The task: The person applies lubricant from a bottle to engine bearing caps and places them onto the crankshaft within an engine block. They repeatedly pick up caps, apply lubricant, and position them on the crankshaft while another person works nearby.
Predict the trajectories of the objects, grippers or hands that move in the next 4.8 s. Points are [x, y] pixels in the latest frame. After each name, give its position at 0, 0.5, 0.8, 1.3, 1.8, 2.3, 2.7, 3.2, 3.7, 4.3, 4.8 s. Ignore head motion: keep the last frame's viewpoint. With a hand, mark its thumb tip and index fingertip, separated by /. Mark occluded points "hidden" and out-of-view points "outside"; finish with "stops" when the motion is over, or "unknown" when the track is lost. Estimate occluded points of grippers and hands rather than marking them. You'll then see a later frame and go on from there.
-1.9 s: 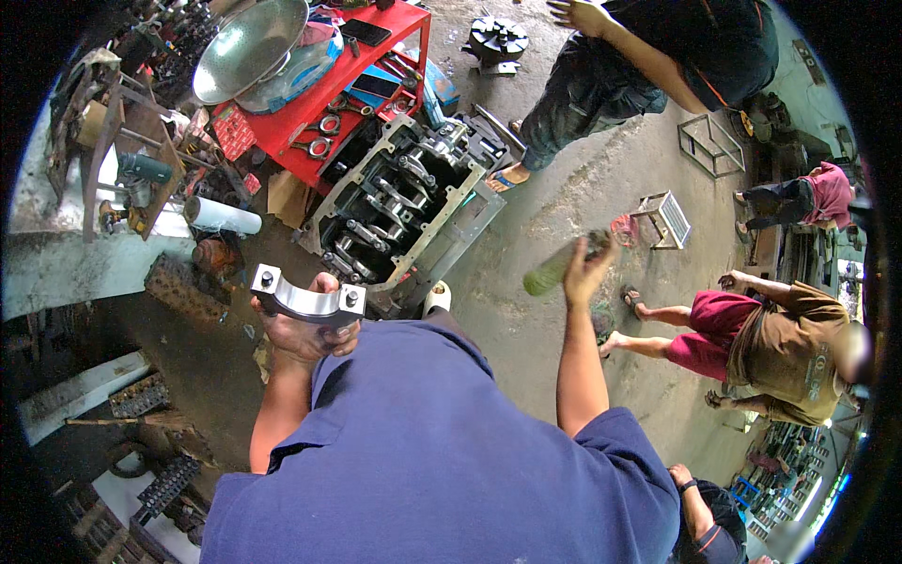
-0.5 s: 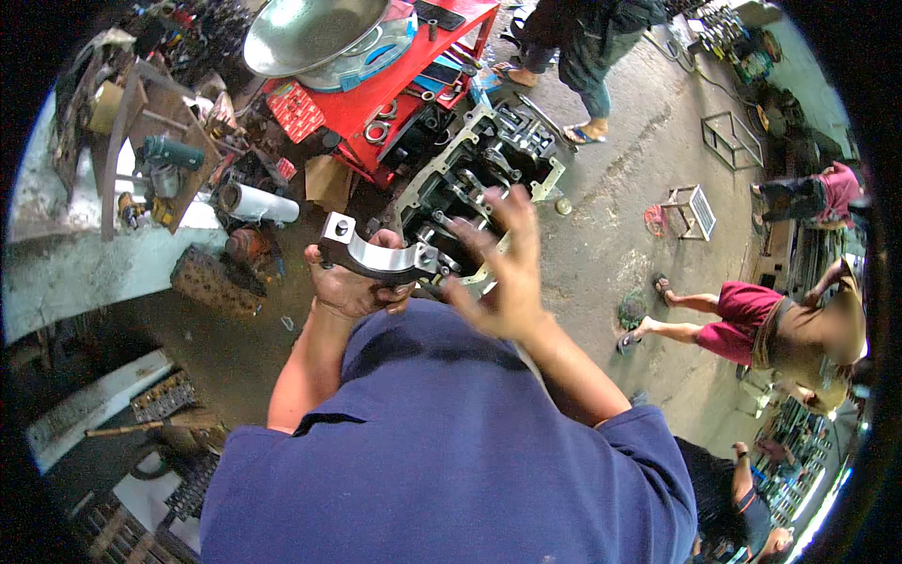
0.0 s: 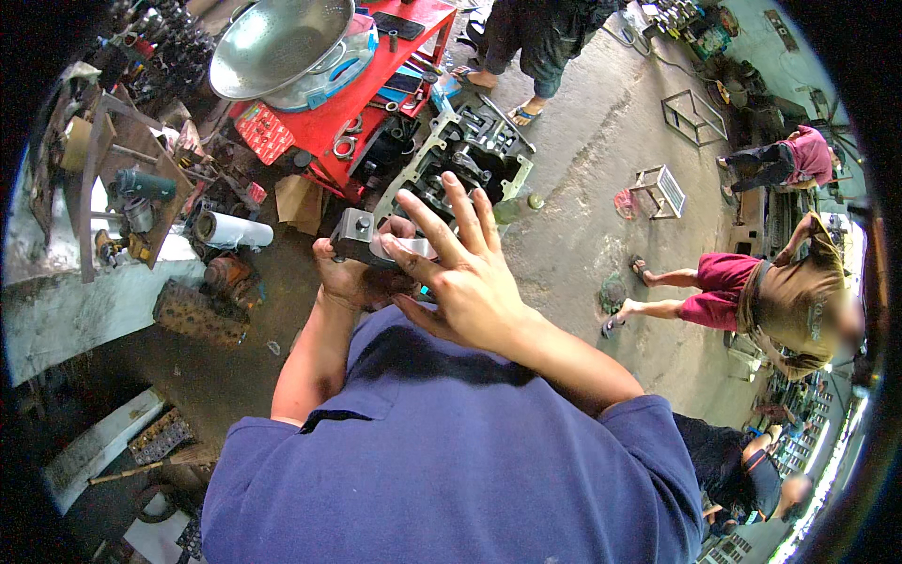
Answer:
silver bearing cap with bolts: [375, 243] [369, 239] [368, 236] [361, 232] [377, 235] [431, 249] [413, 264] [233, 258] [168, 245] [172, 238] [257, 204]
pink and purple rag: [361, 24] [361, 24] [361, 24] [361, 24] [361, 24] [361, 24] [361, 24] [370, 6] outside [330, 24] [233, 121]
left hand: [312, 240]/[403, 221] [313, 235]/[406, 219] [303, 234]/[407, 212] [288, 230]/[395, 212] [307, 242]/[398, 217] [368, 254]/[458, 228] [334, 269]/[424, 243] [203, 241]/[243, 242] [168, 233]/[187, 231] [175, 218]/[190, 225] [199, 187]/[272, 183]
right hand: [414, 305]/[393, 250] [405, 300]/[386, 238] [394, 311]/[379, 241] [388, 307]/[377, 238] [395, 308]/[384, 231] [461, 324]/[459, 249] [458, 176]/[465, 141] [362, 31]/[384, 19] outside outside [294, 139]/[301, 109]

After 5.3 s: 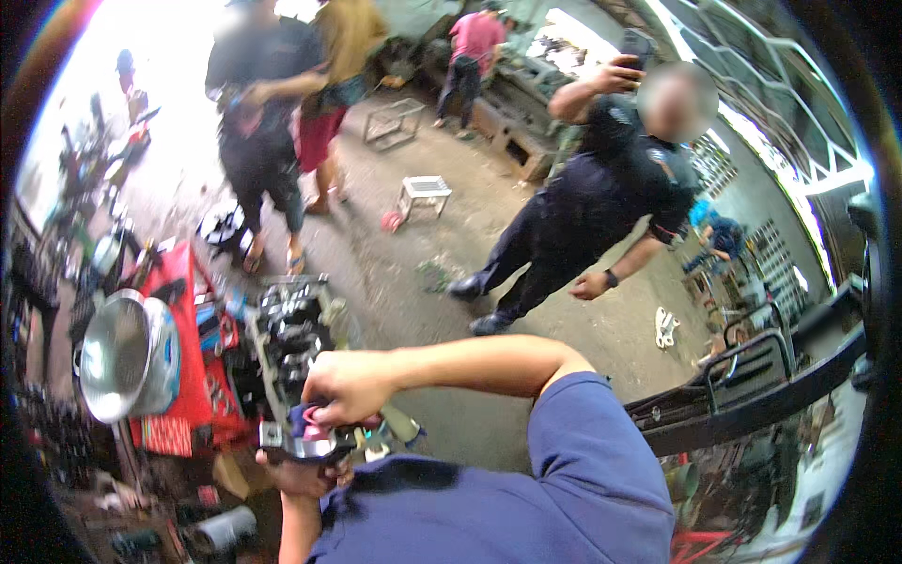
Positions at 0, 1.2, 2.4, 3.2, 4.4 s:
silver bearing cap with bolts: [304, 446] [232, 462] [154, 439] [161, 427] [159, 432]
clear plastic oil bottle: [338, 319] [338, 319] [338, 319] [338, 319] [371, 364]
pink and purple rag: [316, 419] [183, 409] [182, 390] [182, 393] [193, 395]
left hand: [251, 454]/[299, 405] [188, 457]/[229, 446] [144, 442]/[151, 445] [173, 426]/[141, 409] [377, 373]/[347, 360]
right hand: [324, 423]/[324, 420] [229, 393]/[230, 400] [199, 423]/[194, 397] [207, 412]/[204, 392] [374, 330]/[370, 338]

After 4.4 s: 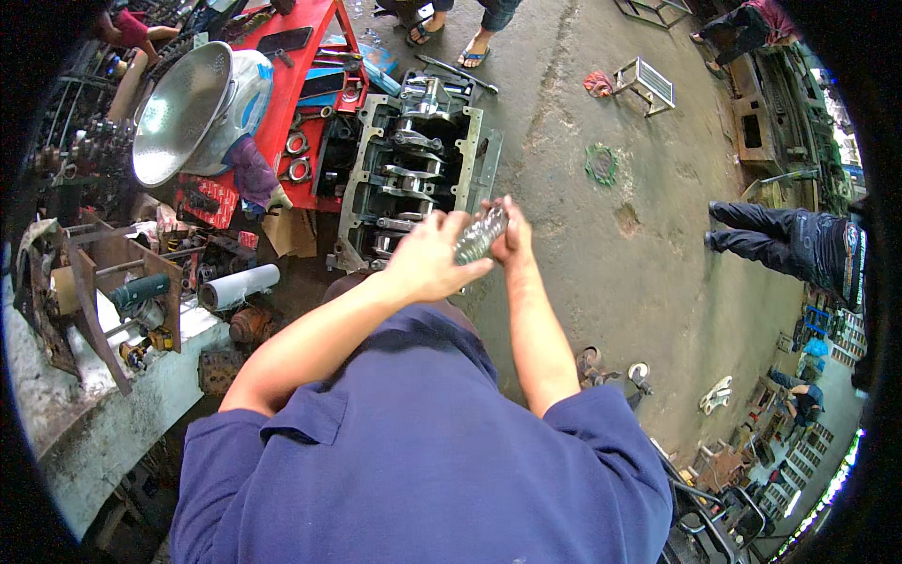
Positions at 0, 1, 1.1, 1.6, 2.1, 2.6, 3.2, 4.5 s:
clear plastic oil bottle: [479, 235] [500, 268] [478, 279] [293, 319] [267, 297] [281, 300] [312, 352] [486, 224]
left hand: [476, 267]/[454, 223] [473, 298]/[495, 256] [453, 303]/[476, 260] [303, 336]/[291, 300] [272, 317]/[265, 282] [290, 321]/[277, 284] [335, 365]/[301, 337] [509, 252]/[468, 229]
right hand: [509, 195]/[498, 201] [517, 268]/[520, 271] [518, 278]/[535, 277] [405, 213]/[423, 186] [407, 218]/[424, 187] [412, 218]/[425, 191] [423, 218]/[419, 189] [490, 181]/[481, 182]

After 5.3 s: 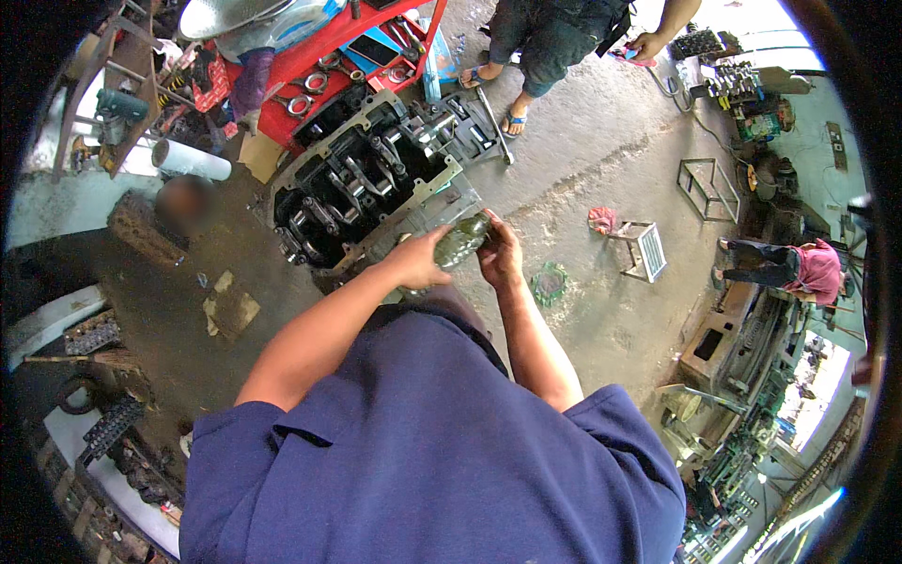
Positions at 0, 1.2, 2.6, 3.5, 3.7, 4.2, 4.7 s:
clear plastic oil bottle: [458, 244] [359, 313] [365, 297] [533, 243] [567, 251] [615, 295] [628, 250]
left hand: [447, 281]/[442, 226] [399, 326]/[357, 302] [377, 331]/[344, 294] [394, 246]/[372, 222] [404, 203]/[376, 158] [408, 178]/[389, 144] [403, 167]/[379, 154]
right hand: [495, 219]/[484, 210] [418, 176]/[419, 136] [369, 259]/[362, 251] [543, 208]/[530, 198] [581, 211]/[569, 202] [619, 249]/[606, 238] [670, 232]/[674, 222]

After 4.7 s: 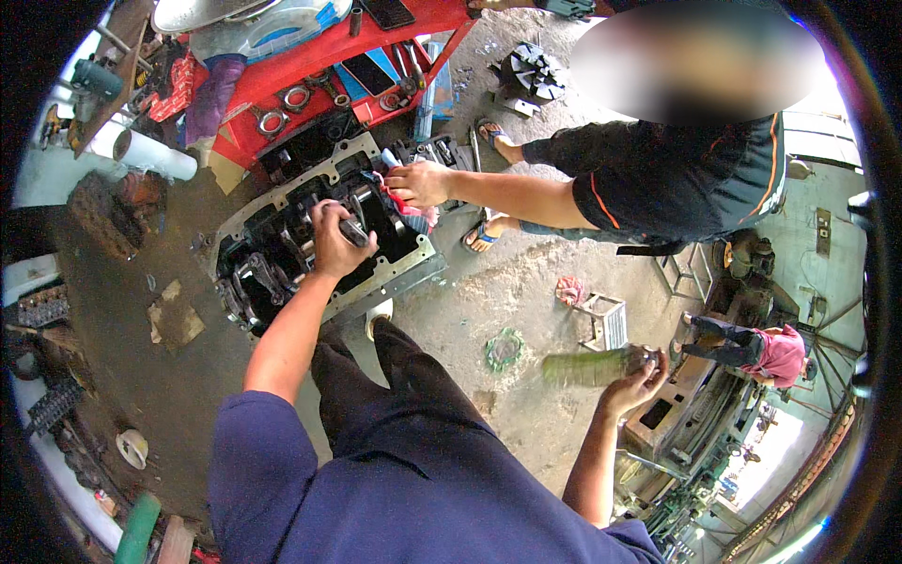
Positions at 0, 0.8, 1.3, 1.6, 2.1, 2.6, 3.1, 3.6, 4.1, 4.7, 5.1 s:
clear plastic oil bottle: [598, 367] [415, 265] [430, 267] stops
silver bearing cap with bolts: [347, 227] [254, 334] [251, 333] [265, 330] [269, 303] [215, 321] [210, 327] [198, 329] [202, 314] [233, 301] [246, 242]
left hand: [369, 233]/[344, 214] [214, 342]/[248, 322] [211, 342]/[244, 319] [219, 347]/[248, 309] [212, 346]/[246, 315] [153, 366]/[188, 339] [143, 371]/[172, 354] [133, 376]/[160, 359] [134, 358]/[161, 344] [153, 323]/[186, 316] [171, 242]/[208, 237]
right hand: [648, 360]/[654, 346] [420, 273]/[425, 250] [430, 271]/[441, 243] [431, 275]/[454, 243] [293, 430]/[258, 351] [227, 464]/[184, 391] [199, 476]/[174, 396] [194, 475]/[163, 388] [184, 476]/[157, 384] [201, 446]/[194, 350] [220, 377]/[239, 263]

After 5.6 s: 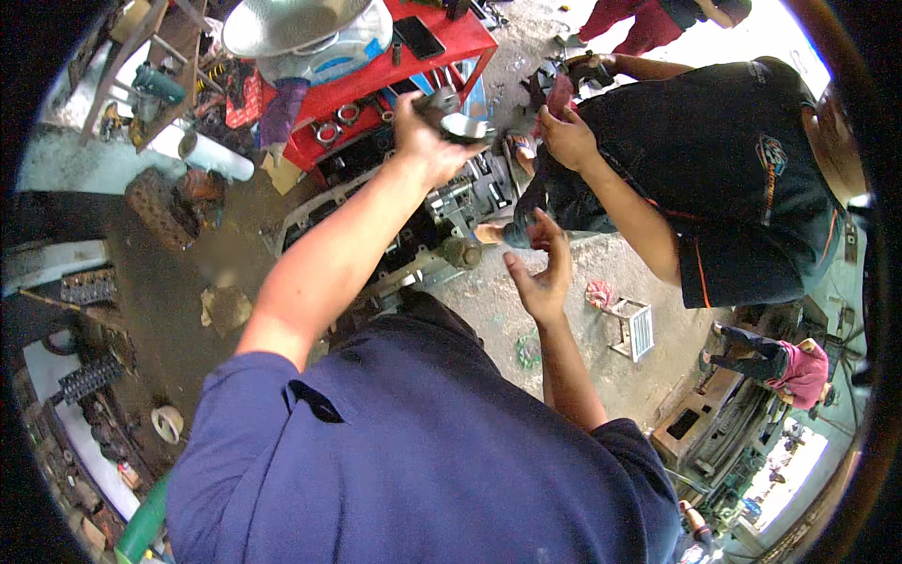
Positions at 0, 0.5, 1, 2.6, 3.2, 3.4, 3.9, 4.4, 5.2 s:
clear plastic oil bottle: [458, 252] [465, 246] [518, 304] hidden hidden hidden hidden hidden [331, 327]
silver bearing cap with bolts: [455, 120] [526, 126] [542, 153] [535, 185] [571, 175] [573, 173] [548, 149] [610, 118] hidden
left hand: [417, 91]/[454, 91] [491, 75]/[528, 84] [508, 105]/[541, 120] [499, 143]/[532, 154] [534, 132]/[568, 144] [542, 128]/[565, 143] [588, 144]/[536, 136] [628, 142]/[590, 71] [349, 335]/[332, 319]
right hand: [497, 254]/[524, 218] [467, 239]/[480, 226] [541, 260]/[525, 257] [417, 261]/[410, 226] [448, 232]/[441, 219] [441, 239]/[443, 223] [439, 230]/[445, 206] [440, 238]/[445, 215] [384, 250]/[397, 219]

